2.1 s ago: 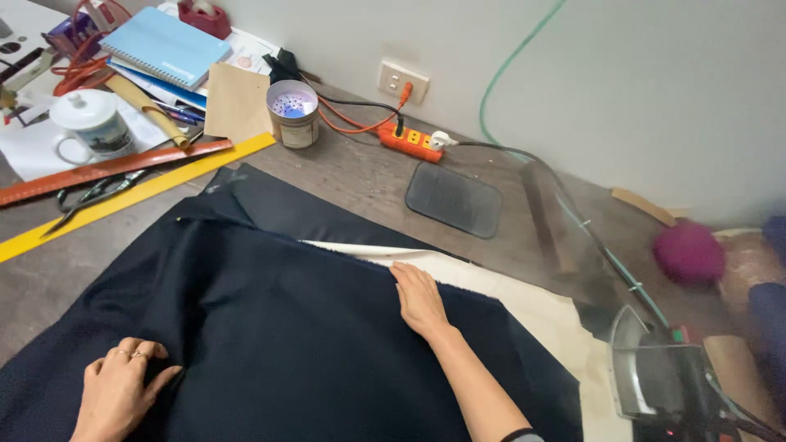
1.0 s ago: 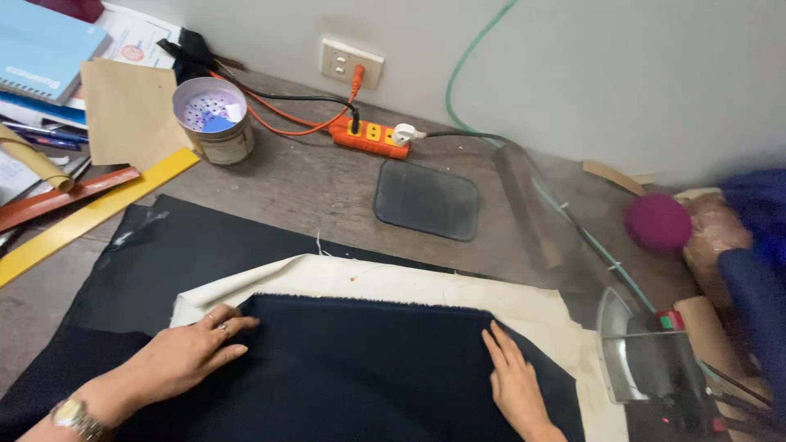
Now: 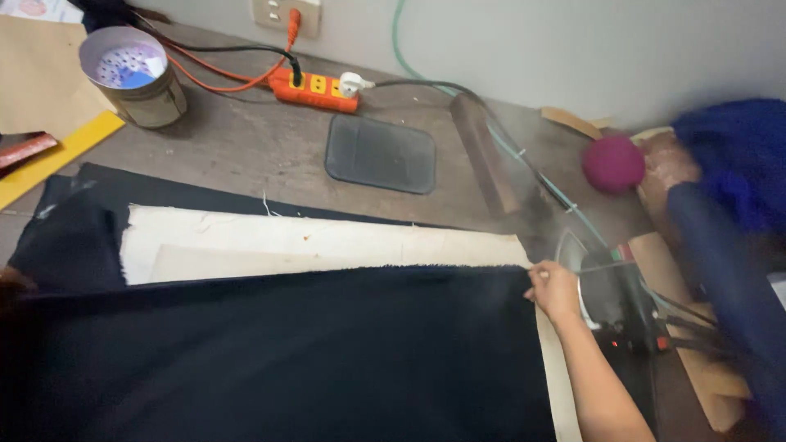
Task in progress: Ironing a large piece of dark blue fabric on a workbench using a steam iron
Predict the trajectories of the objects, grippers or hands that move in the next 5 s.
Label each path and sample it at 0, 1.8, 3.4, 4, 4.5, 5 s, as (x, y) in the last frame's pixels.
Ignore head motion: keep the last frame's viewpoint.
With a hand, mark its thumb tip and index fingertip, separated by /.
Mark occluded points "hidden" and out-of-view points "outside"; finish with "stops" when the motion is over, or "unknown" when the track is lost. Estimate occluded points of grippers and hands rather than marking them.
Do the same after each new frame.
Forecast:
dark blue fabric: (295, 362) (279, 366) (239, 393) stops
steam iron: (607, 298) (607, 298) (575, 417) outside outside outside
left hand: (55, 271)/(59, 261) outside/(36, 422) unknown
right hand: (532, 274)/(531, 272) (517, 425)/(523, 392) (594, 419)/(598, 392) outside outside outside

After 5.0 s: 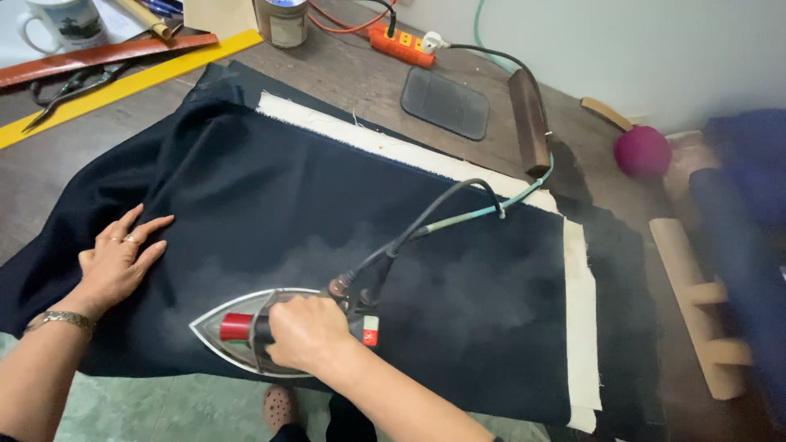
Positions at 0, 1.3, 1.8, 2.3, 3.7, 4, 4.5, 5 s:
steam iron: (264, 331) (550, 336) (520, 323) (447, 306) (506, 286) (569, 291) (534, 288) (473, 269)
right hand: (272, 347)/(290, 327) (568, 336)/(577, 335) (530, 324)/(540, 329) (460, 311)/(468, 304) (512, 270)/(519, 268) (585, 281)/(594, 302) (553, 289)/(549, 281) (491, 272)/(484, 259)

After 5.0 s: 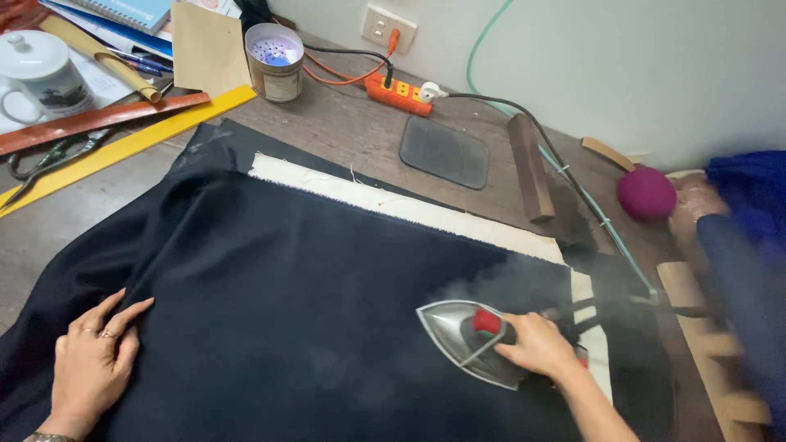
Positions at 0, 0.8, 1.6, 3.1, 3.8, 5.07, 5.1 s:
steam iron: (481, 340) (290, 293) (573, 314) (494, 351) (293, 297) (549, 314) (542, 311)
right hand: (501, 346)/(492, 329) (277, 284)/(304, 271) (584, 298)/(589, 322) (497, 341)/(497, 336) (289, 293)/(310, 286) (557, 304)/(565, 311) (551, 300)/(559, 307)

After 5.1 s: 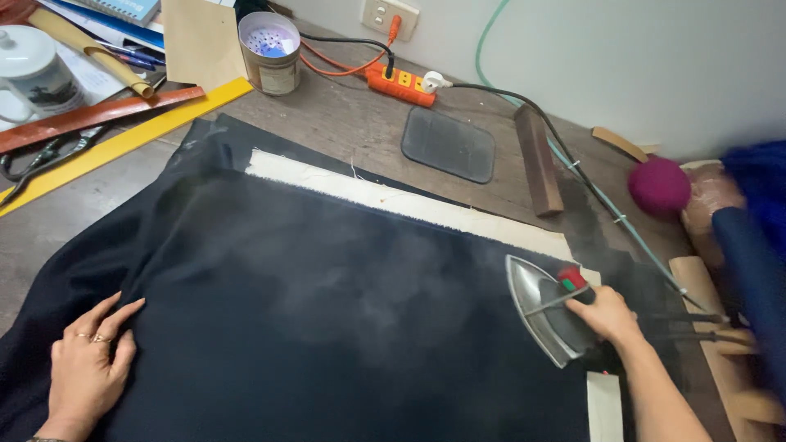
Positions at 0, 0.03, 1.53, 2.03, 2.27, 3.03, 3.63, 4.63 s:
steam iron: (555, 309) (548, 306) (439, 260) (595, 304) (580, 309) (406, 258) (303, 243) (600, 325)
right hand: (563, 300)/(572, 306) (557, 295)/(566, 302) (445, 251)/(462, 251) (611, 296)/(617, 307) (600, 305)/(613, 313) (410, 250)/(417, 245) (289, 224)/(317, 224) (611, 303)/(622, 324)

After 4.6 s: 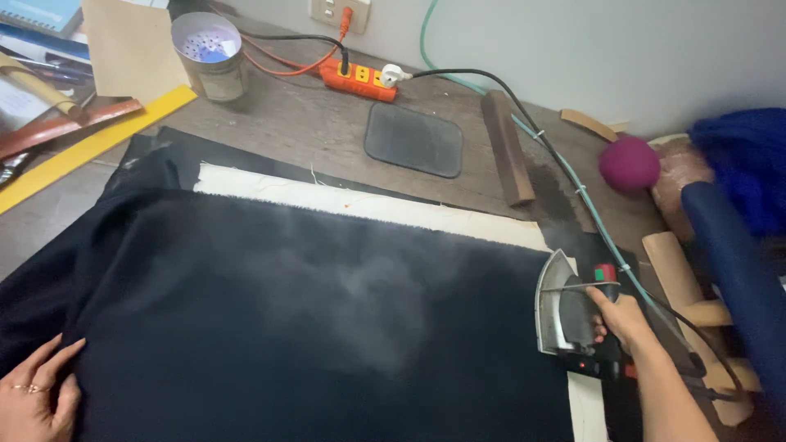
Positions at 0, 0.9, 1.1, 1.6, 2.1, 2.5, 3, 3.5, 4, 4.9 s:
steam iron: (577, 312) (423, 331) (345, 314) (255, 353) (459, 325) (553, 298) (570, 346) (503, 400) (323, 428) (399, 394)
right hand: (587, 288)/(598, 309) (423, 321)/(422, 308) (337, 302)/(344, 290) (241, 354)/(271, 336) (465, 315)/(483, 315) (564, 283)/(577, 301) (579, 338)/(593, 357) (525, 416)/(520, 398) outside/(351, 423) (408, 399)/(430, 386)

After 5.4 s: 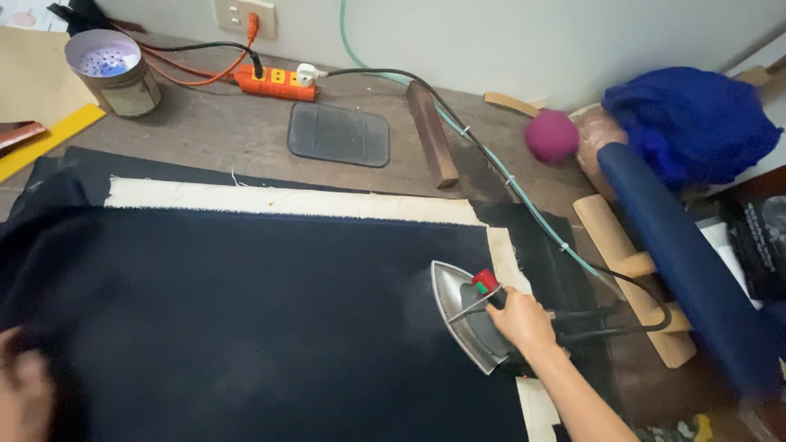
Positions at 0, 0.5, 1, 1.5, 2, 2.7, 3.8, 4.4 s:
steam iron: (476, 316) (494, 252) (475, 334) (428, 337) (290, 250) (213, 363) (381, 283) (526, 244)
right hand: (485, 307)/(503, 303) (503, 238)/(516, 235) (493, 341)/(490, 330) (447, 348)/(456, 323) (296, 239)/(309, 230) (225, 374)/(239, 351) (396, 277)/(408, 271) (537, 235)/(552, 239)

